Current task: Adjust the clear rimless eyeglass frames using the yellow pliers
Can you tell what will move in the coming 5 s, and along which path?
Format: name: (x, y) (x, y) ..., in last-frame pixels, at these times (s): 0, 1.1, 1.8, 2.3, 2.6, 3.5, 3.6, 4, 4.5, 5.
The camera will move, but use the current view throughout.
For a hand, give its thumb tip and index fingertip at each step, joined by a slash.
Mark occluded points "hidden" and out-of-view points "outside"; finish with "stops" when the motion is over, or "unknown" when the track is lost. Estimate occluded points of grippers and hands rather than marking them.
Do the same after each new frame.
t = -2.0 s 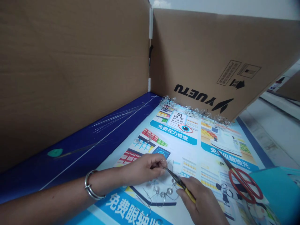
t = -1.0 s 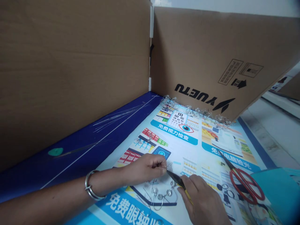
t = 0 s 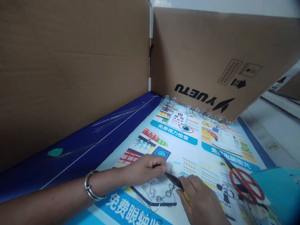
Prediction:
wire frame with clear beads: (159, 189) (159, 188) (160, 188) (159, 189) (158, 190) (155, 193) (155, 193) (154, 194) (154, 194) (161, 188)
left hand: (166, 169)/(163, 176) (168, 168)/(162, 175) (167, 166)/(161, 173) (167, 167)/(162, 175) (168, 168)/(163, 177) (169, 174)/(160, 182) (169, 174)/(160, 182) (169, 174)/(160, 182) (169, 174)/(158, 182) (168, 172)/(164, 173)
right hand: (181, 190)/(179, 179) (183, 188)/(181, 177) (183, 188)/(181, 178) (185, 188)/(182, 177) (186, 187)/(183, 176) (183, 190)/(180, 179) (184, 190)/(180, 179) (184, 191)/(180, 184) (181, 194)/(179, 185) (185, 187)/(183, 181)

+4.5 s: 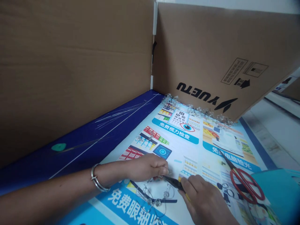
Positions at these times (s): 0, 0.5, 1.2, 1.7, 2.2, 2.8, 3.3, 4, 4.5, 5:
yellow-handled pliers: (181, 187) (185, 182) (186, 183) (185, 184) (183, 185) (182, 184) (181, 185) stops
wire frame with clear beads: (156, 191) (163, 185) (158, 188) (157, 189) (152, 190) (151, 189) (151, 189) (149, 194) (147, 196) (145, 197)
left hand: (171, 172)/(160, 179) (170, 170)/(166, 170) (172, 168)/(164, 176) (171, 172)/(162, 179) (169, 172)/(162, 182) (170, 170)/(161, 180) (169, 170)/(160, 179) (168, 172)/(159, 183) stops
right hand: (183, 191)/(180, 183) (186, 185)/(185, 178) (187, 186)/(185, 178) (186, 188)/(183, 180) (182, 188)/(180, 179) (181, 187)/(181, 181) (181, 188)/(181, 185) (182, 189)/(180, 181) stops

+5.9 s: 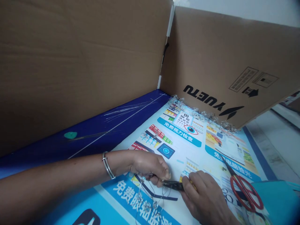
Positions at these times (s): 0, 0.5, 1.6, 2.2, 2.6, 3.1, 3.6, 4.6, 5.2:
wire frame with clear beads: (150, 195) (146, 199) (150, 195) (160, 186) (162, 185) stops
left hand: (174, 179)/(162, 184) (170, 186)/(160, 187) (174, 181)/(163, 185) unknown
right hand: (183, 189)/(181, 180) (184, 187)/(180, 183) (184, 185)/(180, 181) (185, 189)/(182, 188) (185, 190)/(183, 189) (185, 188)/(184, 187) (186, 188)/(185, 186) (186, 186)/(186, 184) (189, 186)/(186, 185)

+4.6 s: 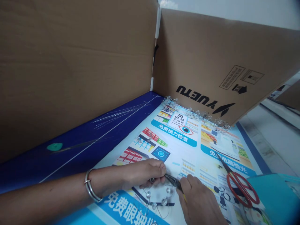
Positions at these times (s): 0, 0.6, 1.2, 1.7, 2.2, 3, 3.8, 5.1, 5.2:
yellow-handled pliers: (180, 187) (179, 186) (182, 185) (183, 185) (182, 183) (183, 182) (186, 181) (184, 183) (184, 183)
wire frame with clear beads: (158, 193) (158, 193) (162, 191) (164, 191) (164, 190) (165, 191) (171, 189) stops
left hand: (169, 170)/(164, 180) (170, 169)/(164, 181) (171, 166)/(166, 178) (170, 167)/(165, 179) (169, 168)/(164, 180) (170, 168)/(166, 180) (173, 177)/(166, 179) (170, 179)/(166, 179) (170, 179)/(166, 178)
right hand: (181, 189)/(181, 188) (184, 190)/(181, 189) (186, 188)/(184, 188) (189, 189)/(185, 189) (190, 189)/(184, 187) (192, 189)/(184, 184) (189, 185)/(184, 178) (187, 185)/(182, 180) (187, 185)/(182, 180)

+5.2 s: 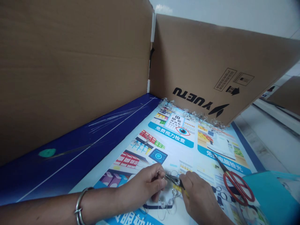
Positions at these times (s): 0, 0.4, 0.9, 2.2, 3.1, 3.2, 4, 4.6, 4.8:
yellow-handled pliers: (181, 184) (181, 185) (195, 177) (192, 184) (181, 187) (182, 188) (181, 186) (182, 187) (189, 187)
wire frame with clear beads: (166, 192) (166, 192) (168, 184) (164, 189) (162, 191) (162, 191) (163, 188) (163, 189) (162, 187)
left hand: (166, 181)/(163, 181) (167, 180)/(163, 181) (169, 170)/(163, 174) (169, 174)/(165, 177) (172, 172)/(165, 179) (172, 173)/(166, 179) (170, 169)/(165, 175) (170, 170)/(164, 176) (168, 172)/(164, 175)
right hand: (184, 187)/(179, 181) (185, 186)/(179, 181) (198, 183)/(191, 176) (190, 187)/(185, 181) (190, 190)/(182, 182) (192, 190)/(183, 184) (189, 188)/(183, 177) (190, 188)/(183, 182) (190, 188)/(184, 183)

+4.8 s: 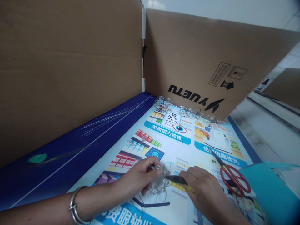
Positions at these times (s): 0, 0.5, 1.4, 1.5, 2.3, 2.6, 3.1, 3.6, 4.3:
yellow-handled pliers: (185, 182) (186, 180) (185, 180) (185, 180) (181, 180) (180, 180) (181, 179) stops
left hand: (163, 169)/(159, 173) (162, 172)/(160, 171) (164, 174)/(164, 171) (163, 175)/(164, 172) (165, 188)/(168, 174) (161, 188)/(169, 180) (163, 184)/(165, 175) (162, 173)/(166, 169) (162, 168)/(166, 165)

